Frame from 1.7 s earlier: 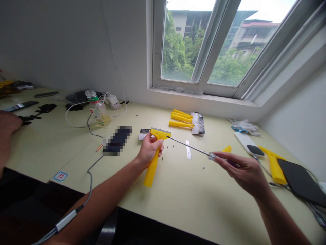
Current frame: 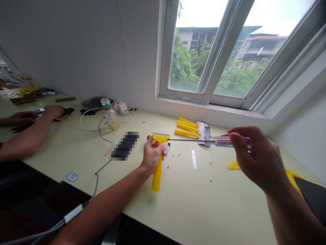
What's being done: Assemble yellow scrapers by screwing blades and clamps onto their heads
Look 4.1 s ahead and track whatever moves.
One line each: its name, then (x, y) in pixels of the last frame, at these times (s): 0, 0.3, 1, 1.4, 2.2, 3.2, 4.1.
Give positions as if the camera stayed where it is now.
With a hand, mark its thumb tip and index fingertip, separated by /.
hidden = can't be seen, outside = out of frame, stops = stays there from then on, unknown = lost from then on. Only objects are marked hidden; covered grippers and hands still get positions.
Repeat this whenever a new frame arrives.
yellow scraper with metal blade: (158, 161) (160, 160) (161, 162) (160, 161) (159, 161) (158, 161) (152, 151)
screwdriver with clear purple handle: (211, 141) (209, 139) (209, 140) (207, 140) (207, 139) (204, 140) (209, 165)
left hand: (167, 144)/(161, 141) (168, 144)/(162, 142) (169, 146)/(163, 143) (168, 145)/(162, 142) (169, 145)/(163, 142) (167, 143)/(161, 141) (151, 131)/(151, 133)
right hand: (231, 136)/(229, 133) (232, 135)/(229, 132) (226, 140)/(225, 128) (225, 142)/(224, 129) (224, 143)/(226, 127) (221, 142)/(221, 131) (231, 174)/(234, 169)

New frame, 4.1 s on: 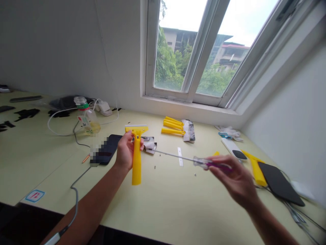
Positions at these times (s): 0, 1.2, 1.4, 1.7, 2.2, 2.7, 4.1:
yellow scraper with metal blade: (137, 152) (149, 157) (147, 159) (146, 158) (153, 161) (156, 163) (156, 159)
screwdriver with clear purple handle: (194, 161) (173, 178) stops
left hand: (135, 131)/(136, 134) (154, 140)/(151, 139) (153, 139)/(150, 140) (152, 139)/(150, 139) (158, 146)/(158, 142) (161, 150)/(163, 144) (164, 155)/(157, 138)
right hand: (212, 167)/(215, 162) (177, 168)/(173, 170) (164, 163)/(160, 165) (169, 158)/(164, 159) (199, 176)/(196, 175) (200, 174)/(198, 177) (167, 149)/(165, 147)

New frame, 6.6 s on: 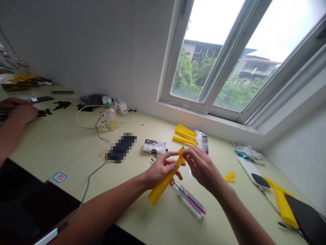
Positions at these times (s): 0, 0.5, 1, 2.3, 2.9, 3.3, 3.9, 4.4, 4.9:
yellow scraper with metal blade: (169, 174) (168, 172) (169, 173) (171, 180) (169, 176) (160, 161) stops
screwdriver with clear purple handle: (182, 190) (182, 190) (182, 190) (182, 190) (182, 190) (182, 189) (222, 156) (217, 154) (218, 156)
left hand: (179, 163)/(181, 155) (178, 160)/(180, 152) (178, 162)/(182, 153) (185, 173)/(184, 164) (181, 164)/(178, 158) (169, 148)/(164, 142) stops
right hand: (186, 158)/(184, 159) (186, 158)/(181, 155) (185, 156)/(183, 155) (191, 164)/(187, 162) (192, 160)/(188, 148) (192, 198)/(190, 196) (247, 164)/(229, 152) (240, 160)/(222, 153) (240, 160)/(223, 153)

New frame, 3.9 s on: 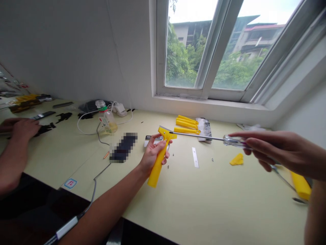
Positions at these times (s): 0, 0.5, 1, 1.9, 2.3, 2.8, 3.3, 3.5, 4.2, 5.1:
yellow scraper with metal blade: (160, 155) (160, 155) (161, 156) (161, 156) (161, 156) (161, 157) (163, 159) (162, 160) (163, 160) (165, 161)
left hand: (167, 141)/(162, 136) (168, 142)/(164, 136) (167, 142)/(164, 137) (169, 143)/(165, 138) (169, 143)/(165, 137) (169, 144)/(165, 138) (170, 145)/(167, 140) (170, 145)/(167, 139) (170, 146)/(169, 141) (171, 150)/(171, 143)
right hand: (249, 144)/(230, 135) (240, 142)/(223, 137) (240, 141)/(224, 137) (239, 141)/(224, 138) (240, 141)/(224, 139) (244, 140)/(227, 139) (243, 139)/(227, 140) (243, 138)/(227, 140) (247, 138)/(231, 139) (250, 134)/(234, 138)

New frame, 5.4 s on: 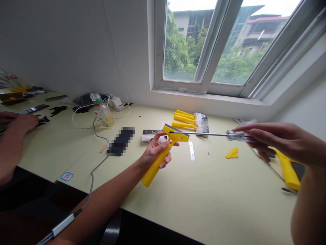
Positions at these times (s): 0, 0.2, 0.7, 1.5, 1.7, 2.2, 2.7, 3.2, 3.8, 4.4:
yellow scraper with metal blade: (161, 154) (161, 155) (161, 153) (158, 148) (159, 149) (160, 149) (158, 148) stops
screwdriver with clear purple handle: (227, 135) (228, 135) (223, 139) (211, 127) (216, 126) (215, 124) (208, 125) (209, 125) (210, 127) (206, 125)
left hand: (169, 142)/(170, 134) (169, 141)/(170, 134) (169, 140)/(166, 135) (166, 136)/(160, 131) (167, 136)/(160, 131) (168, 138)/(161, 133) (166, 136)/(159, 131) stops
right hand: (250, 136)/(232, 131) (252, 139)/(235, 131) (248, 153)/(234, 137) (228, 129)/(229, 118) (229, 128)/(236, 111) (230, 125)/(235, 109) (227, 122)/(237, 105) (224, 124)/(233, 109) (226, 124)/(234, 111) (224, 126)/(233, 110)

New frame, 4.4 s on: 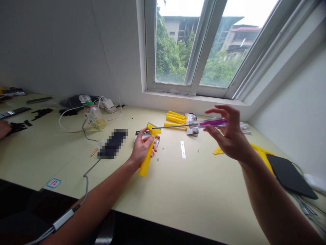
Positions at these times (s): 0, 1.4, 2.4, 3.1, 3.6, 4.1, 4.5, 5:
yellow scraper with metal blade: (149, 148) (141, 138) (127, 121) (157, 117) (161, 122) (169, 125) (174, 125) (184, 138)
screwdriver with clear purple handle: (192, 125) (173, 171) stops
black and white cardboard sleeve: (155, 142) (155, 142) (163, 130) (167, 131) (167, 129) (173, 125) (173, 125) (182, 122)
left hand: (158, 136)/(151, 130) (143, 130)/(137, 120) (126, 114)/(116, 108) (161, 115)/(160, 108) (167, 111)/(161, 108) (169, 113)/(167, 113) (168, 110)/(171, 113) (177, 109)/(183, 112)
right hand: (207, 125)/(214, 110) (189, 182)/(182, 172) (171, 138)/(168, 123) (178, 140)/(174, 124) (179, 138)/(171, 130) (184, 132)/(179, 124) (181, 129)/(180, 122) (187, 126)/(191, 122)

